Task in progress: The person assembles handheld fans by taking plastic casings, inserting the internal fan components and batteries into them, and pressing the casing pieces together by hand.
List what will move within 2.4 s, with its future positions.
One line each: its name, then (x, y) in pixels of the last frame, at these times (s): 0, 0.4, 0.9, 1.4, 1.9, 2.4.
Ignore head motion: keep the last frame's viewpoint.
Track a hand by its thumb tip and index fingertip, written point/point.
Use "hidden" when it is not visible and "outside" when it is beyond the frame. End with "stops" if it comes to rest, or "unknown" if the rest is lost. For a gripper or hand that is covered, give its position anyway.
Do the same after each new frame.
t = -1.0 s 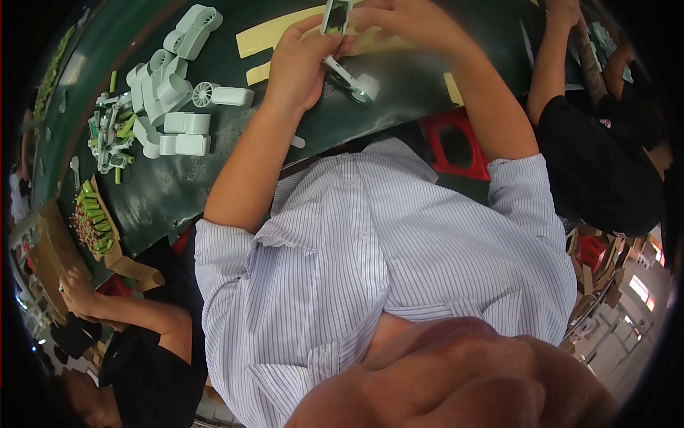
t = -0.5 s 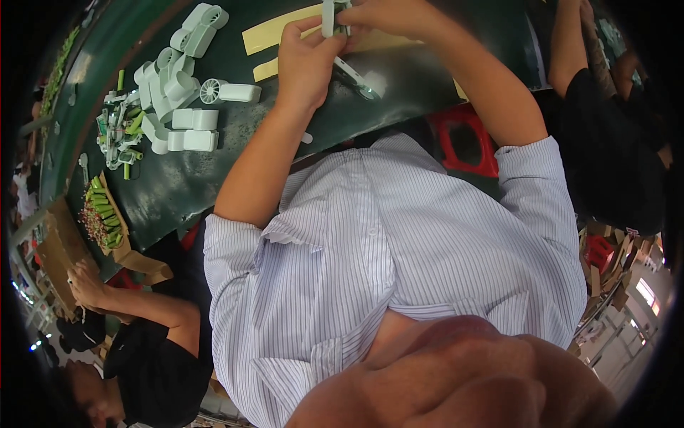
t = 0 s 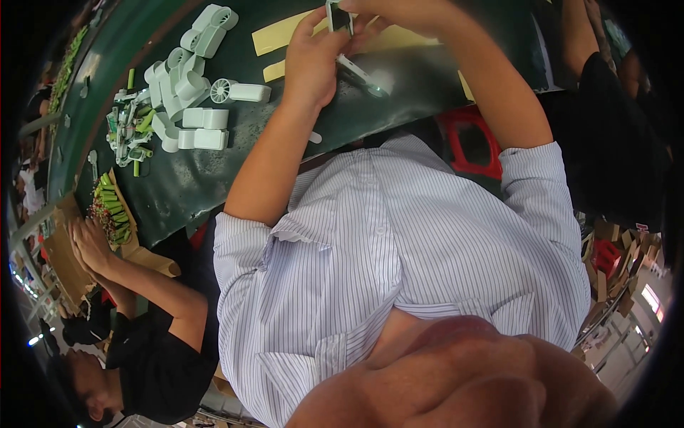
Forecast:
mint green fan casing with round grille: (339, 15) (339, 20) (338, 17) (337, 19) (320, 11) (301, 13)
wired fan motor and circuit board assembly: (363, 76) (358, 72) (370, 76) (367, 70) (347, 62) (381, 29)
left hand: (343, 30)/(333, 9) (338, 19)/(336, 8) (344, 23)/(332, 10) (326, 15)/(334, 7) (303, 14)/(319, 1) (294, 25)/outside
right hand: (343, 6)/(339, 10) (344, 2)/(341, 9) (343, 5)/(339, 10) outside/(334, 3) (376, 41)/(340, 68) (381, 41)/(361, 28)

